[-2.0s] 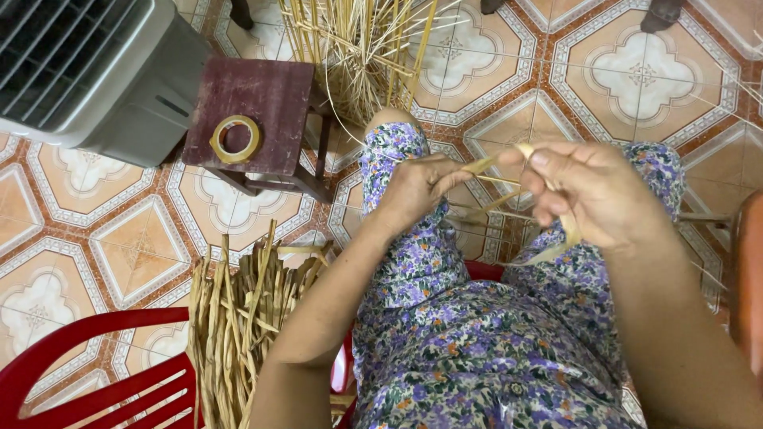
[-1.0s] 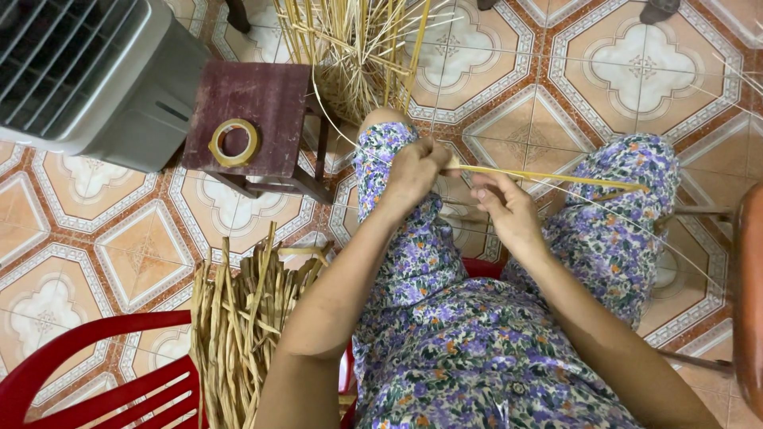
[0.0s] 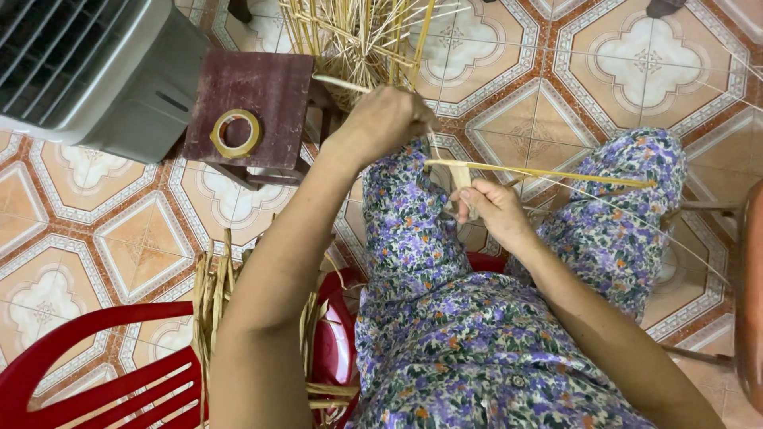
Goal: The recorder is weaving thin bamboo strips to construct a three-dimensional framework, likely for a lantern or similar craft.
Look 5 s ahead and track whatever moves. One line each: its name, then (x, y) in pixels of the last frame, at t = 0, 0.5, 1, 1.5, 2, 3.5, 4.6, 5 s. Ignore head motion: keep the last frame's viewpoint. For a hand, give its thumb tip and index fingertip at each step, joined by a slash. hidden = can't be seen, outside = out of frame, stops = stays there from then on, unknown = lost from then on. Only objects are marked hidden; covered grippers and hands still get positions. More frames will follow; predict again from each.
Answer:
yellow bamboo framework: (542, 174) (549, 176) (546, 174) (545, 175) (555, 178) (555, 183) (542, 172) (554, 181)
flat pale dried fiber strip: (461, 182) (464, 188) (466, 183) (467, 187) (475, 204) (475, 163) (542, 29) (520, 116)
thin white bamboo strand: (477, 167) (495, 168) (450, 128) (407, 120) (357, 138) (323, 184) (314, 179) (313, 174)
left hand: (428, 128)/(433, 128) (489, 157)/(492, 157) (475, 123)/(466, 129) (446, 111)/(433, 120) (475, 160)/(505, 153) (477, 161)/(466, 167) (480, 156)/(469, 171) (475, 162)/(478, 175)
right hand: (464, 193)/(455, 201) (465, 198)/(452, 206) (470, 199)/(456, 207) (471, 206)/(458, 216) (478, 213)/(464, 219) (467, 179)/(490, 147) (597, 119)/(558, 120) (473, 190)/(478, 171)

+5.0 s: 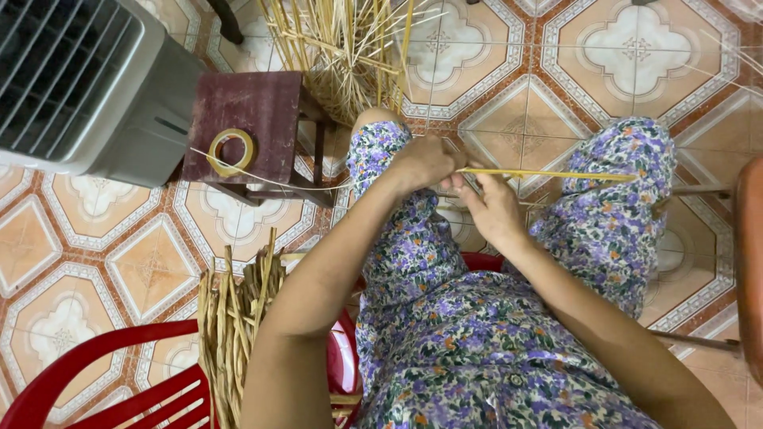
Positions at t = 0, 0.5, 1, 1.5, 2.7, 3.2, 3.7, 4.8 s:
yellow bamboo framework: (542, 174) (535, 175) (527, 179) (514, 182) (515, 177) (518, 180) (513, 175) (567, 173)
flat pale dried fiber strip: (498, 113) (487, 198) (608, 111) (506, 125) (442, 124) (447, 108) (436, 95) (625, 168)
thin white bamboo strand: (304, 187) (305, 167) (347, 201) hidden (326, 193) (332, 193) (321, 191) (335, 176)
left hand: (462, 162)/(467, 174) (436, 186)/(451, 166) (461, 155)/(449, 172) (468, 126)/(474, 127) (452, 144)/(446, 150) (452, 125)/(460, 121) (431, 111)/(436, 102) (550, 95)/(584, 18)
right hand: (463, 189)/(467, 170) (490, 200)/(476, 209) outside outside unknown

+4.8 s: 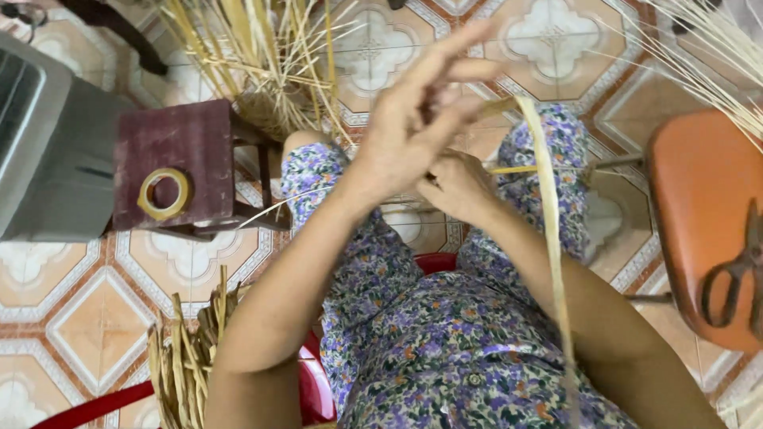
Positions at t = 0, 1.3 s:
yellow bamboo framework: (507, 170) (480, 178)
flat pale dried fiber strip: (544, 167) (444, 92)
left hand: (467, 106)/(483, 33) (411, 189)/(409, 167)
right hand: (418, 177)/(419, 168) (411, 126)/(415, 125)

